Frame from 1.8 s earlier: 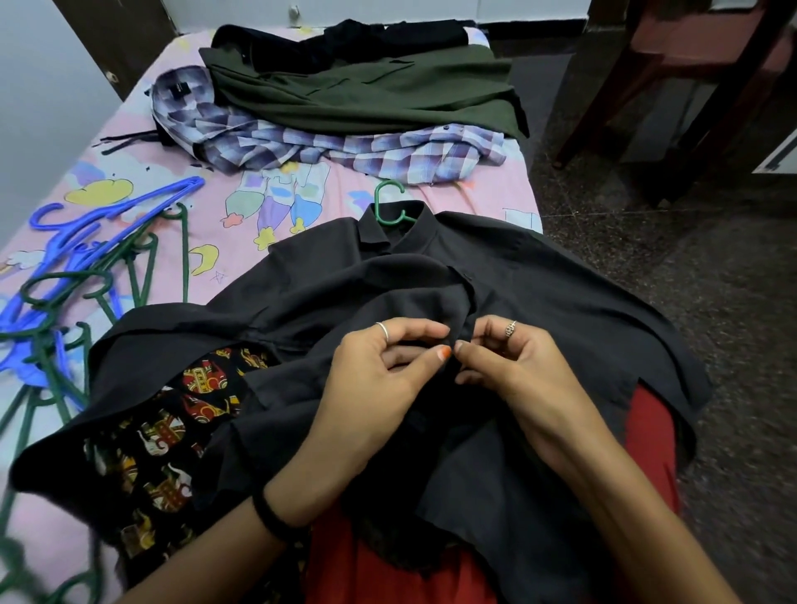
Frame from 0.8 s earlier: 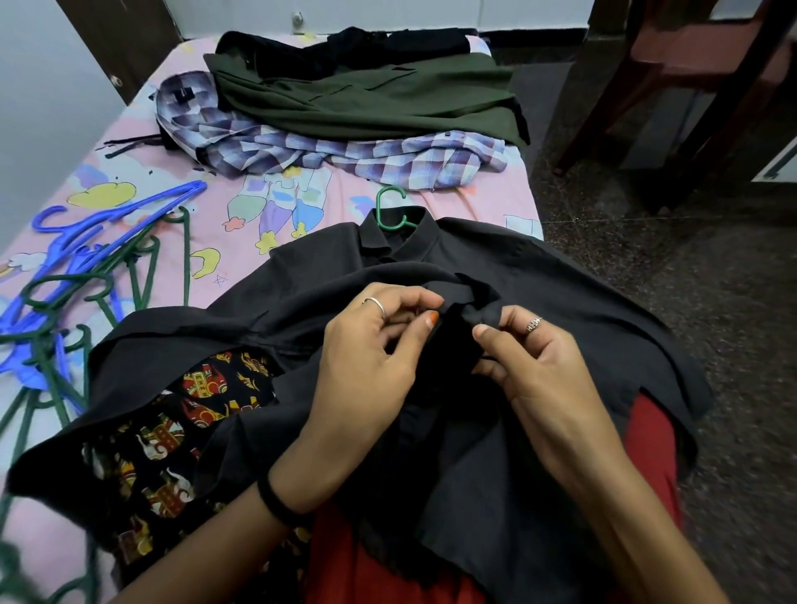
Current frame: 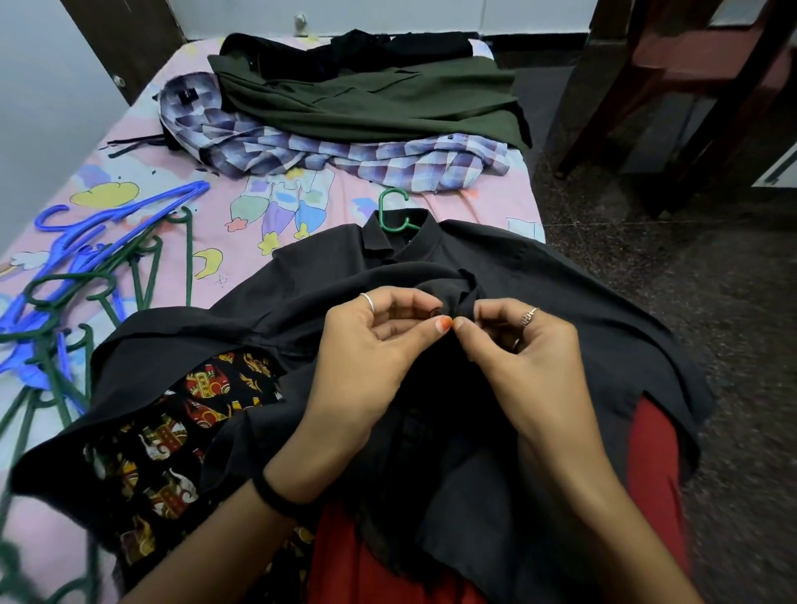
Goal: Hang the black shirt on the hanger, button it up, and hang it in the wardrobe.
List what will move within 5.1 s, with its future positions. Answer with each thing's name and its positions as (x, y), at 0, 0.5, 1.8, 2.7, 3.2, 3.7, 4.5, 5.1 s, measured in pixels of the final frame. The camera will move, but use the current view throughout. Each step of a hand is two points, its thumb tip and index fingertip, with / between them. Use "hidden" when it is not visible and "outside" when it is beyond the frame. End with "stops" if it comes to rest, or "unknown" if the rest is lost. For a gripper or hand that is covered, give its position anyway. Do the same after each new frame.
black button-up shirt: (448, 392) (454, 392) (451, 392) (441, 396) (445, 375) (420, 368) (434, 373) (435, 378)
left hand: (450, 323)/(444, 305) (432, 321)/(445, 305) (446, 325)/(445, 323) (451, 317)/(456, 326) (457, 277)/(450, 298) (462, 227)/(454, 247) (425, 297)/(454, 298) (429, 338)/(432, 335)
right hand: (451, 319)/(459, 319) (472, 308)/(485, 313) (459, 323)/(448, 325) (459, 329)/(459, 331) (458, 294)/(463, 298) (421, 322)/(459, 340) (441, 339)/(439, 343) (458, 346)/(448, 333)

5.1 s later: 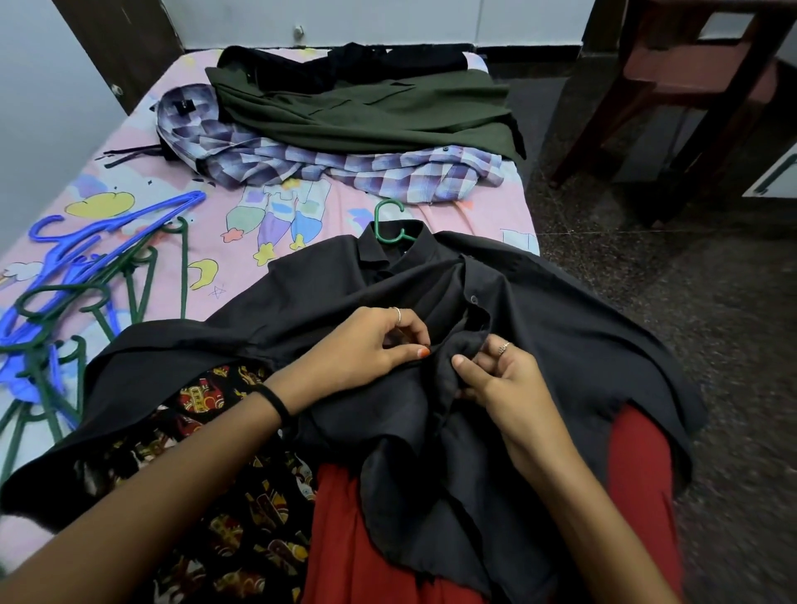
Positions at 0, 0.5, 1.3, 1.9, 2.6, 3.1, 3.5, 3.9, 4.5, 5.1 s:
black button-up shirt: (430, 392) (433, 393) (435, 397) (439, 396) (440, 398) (439, 386) (417, 399) (427, 392) (408, 365) (402, 322)
green plastic hanger: (391, 238) (391, 238) (391, 238) (391, 238) (391, 238) (391, 238) (391, 238) (381, 234) (389, 235) (413, 166)
left hand: (424, 351)/(427, 349) (424, 323)/(430, 315) (432, 327)/(438, 319) (430, 325)/(440, 317) (430, 305)/(436, 299) (391, 320)/(389, 316) (390, 504)/(393, 505) (312, 282)/(312, 283) (271, 296)/(265, 309) (189, 288)/(185, 302)
right hand: (453, 359)/(442, 347) (456, 328)/(478, 345) (438, 330)/(440, 329) (442, 331)/(440, 335) (443, 322)/(442, 321) (476, 281)/(476, 280) (447, 465)/(455, 477) (411, 235)/(417, 246) (407, 248)/(418, 232) (446, 179)/(445, 174)

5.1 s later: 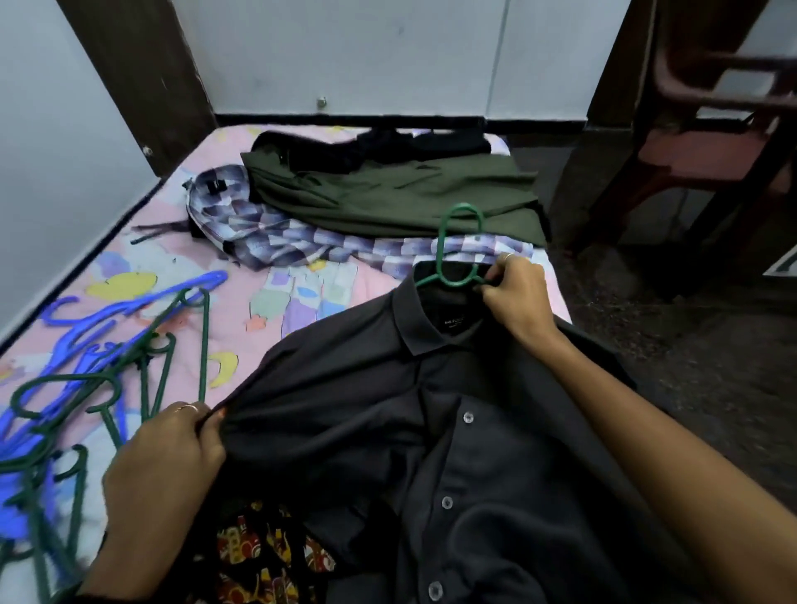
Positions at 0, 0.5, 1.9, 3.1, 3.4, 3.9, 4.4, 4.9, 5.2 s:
black button-up shirt: (448, 461) (560, 220) outside hidden hidden hidden hidden outside outside
green plastic hanger: (457, 280) outside outside hidden hidden hidden hidden hidden hidden
left hand: (212, 416)/(205, 431) outside outside unknown
right hand: (490, 292)/(490, 288) outside outside unknown

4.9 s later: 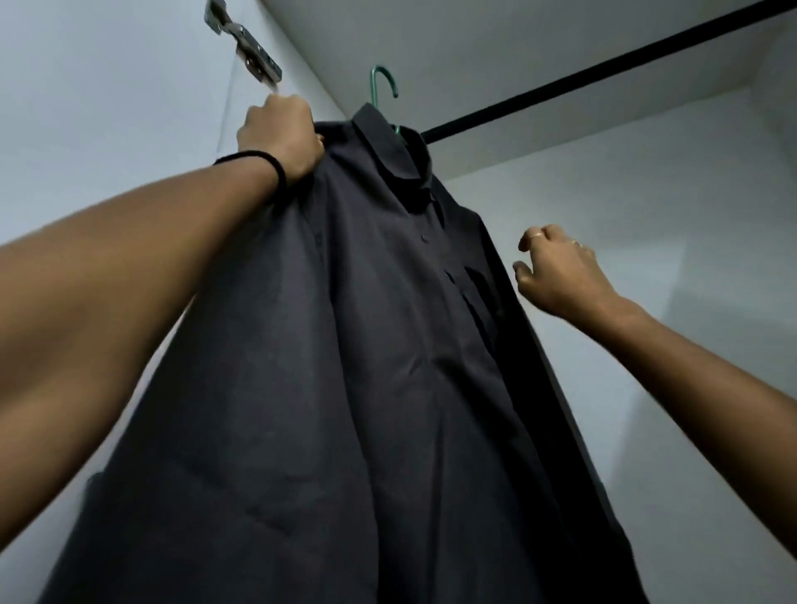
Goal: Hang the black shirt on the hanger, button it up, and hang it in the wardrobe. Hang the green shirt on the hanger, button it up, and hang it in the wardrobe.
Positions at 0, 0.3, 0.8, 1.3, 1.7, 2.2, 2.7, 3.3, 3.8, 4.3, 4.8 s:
black button-up shirt: (386, 386) (364, 368) (344, 346) (343, 347) (355, 382) (346, 358) (346, 358) (346, 358) hidden hidden hidden
green plastic hanger: (380, 106) (379, 159) (366, 154) (385, 172) (385, 186) hidden hidden hidden hidden hidden hidden
left hand: (318, 135)/(304, 128) (327, 176)/(315, 169) (324, 166)/(312, 155) (342, 181)/(330, 168) (374, 228)/(366, 198) (481, 364)/(475, 318) (580, 384)/(563, 333) unknown
right hand: (519, 266)/(525, 250) (501, 310)/(502, 293) (479, 298)/(478, 285) (465, 332)/(465, 324) (467, 338)/(464, 321) (527, 391)/(533, 339) (699, 381)/(670, 334) unknown

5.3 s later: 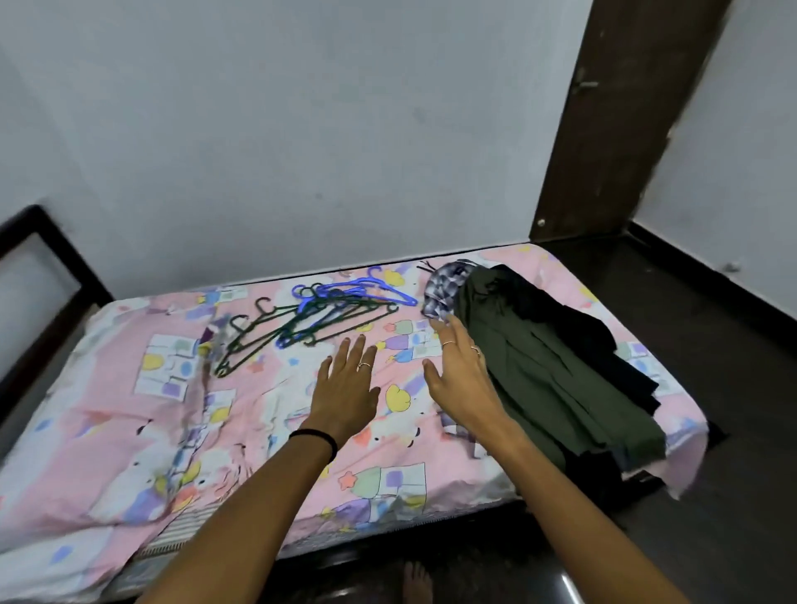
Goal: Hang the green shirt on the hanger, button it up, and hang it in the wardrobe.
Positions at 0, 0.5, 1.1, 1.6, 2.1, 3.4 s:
olive green shirt: (554, 380) (554, 380) (554, 380) (554, 380) (532, 370) (477, 299)
left hand: (378, 379)/(371, 337) (443, 292)/(443, 268) (445, 283)/(448, 266) (457, 293)/(463, 279) (434, 290)/(439, 278) (400, 148)/(415, 139)
right hand: (427, 359)/(433, 318) (483, 283)/(491, 266) (513, 301)/(520, 291) (480, 284)/(491, 280) (468, 279)/(479, 283) (404, 220)/(437, 236)

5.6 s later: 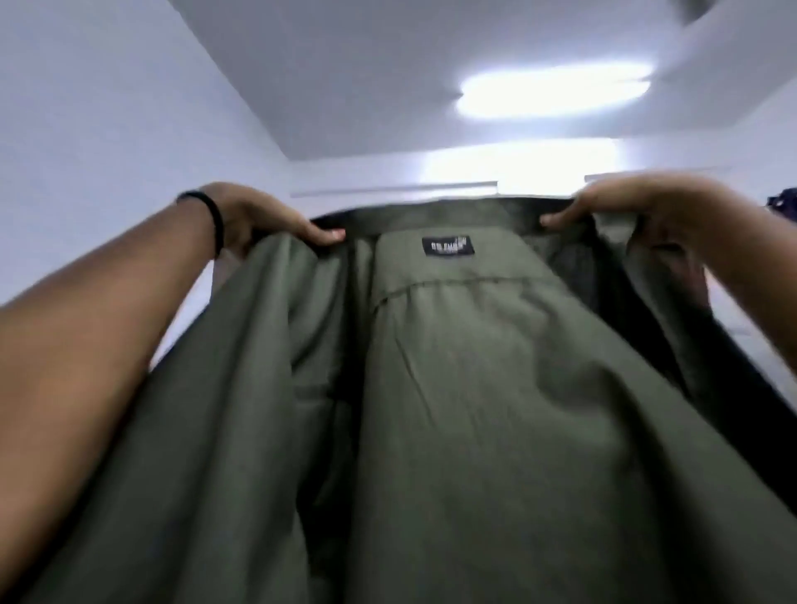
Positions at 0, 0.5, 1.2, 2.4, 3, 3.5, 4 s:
olive green shirt: (448, 423) outside outside outside stops
left hand: (353, 247)/(333, 285) outside outside outside outside/(156, 561) outside/(332, 595) outside
right hand: (556, 219)/(571, 236) outside outside outside outside outside/(369, 587) outside

